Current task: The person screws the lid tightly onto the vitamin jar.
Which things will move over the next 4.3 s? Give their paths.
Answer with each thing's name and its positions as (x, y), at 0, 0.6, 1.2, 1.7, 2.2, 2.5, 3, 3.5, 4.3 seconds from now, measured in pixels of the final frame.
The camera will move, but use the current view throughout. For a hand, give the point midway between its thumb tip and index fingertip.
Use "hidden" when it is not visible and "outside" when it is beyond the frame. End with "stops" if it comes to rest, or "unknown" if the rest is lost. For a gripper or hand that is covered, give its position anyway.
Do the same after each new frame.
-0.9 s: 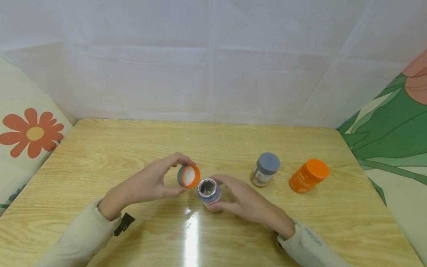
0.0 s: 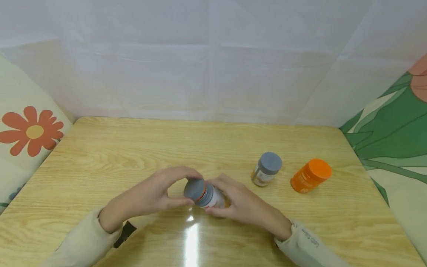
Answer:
gray jar lid with orange inner rim: (196, 190) (197, 195) (197, 201) (197, 198) stops
left hand: (198, 194) (202, 198) (200, 208) (204, 200) (199, 209) (206, 200) (209, 199) (204, 209) (208, 200)

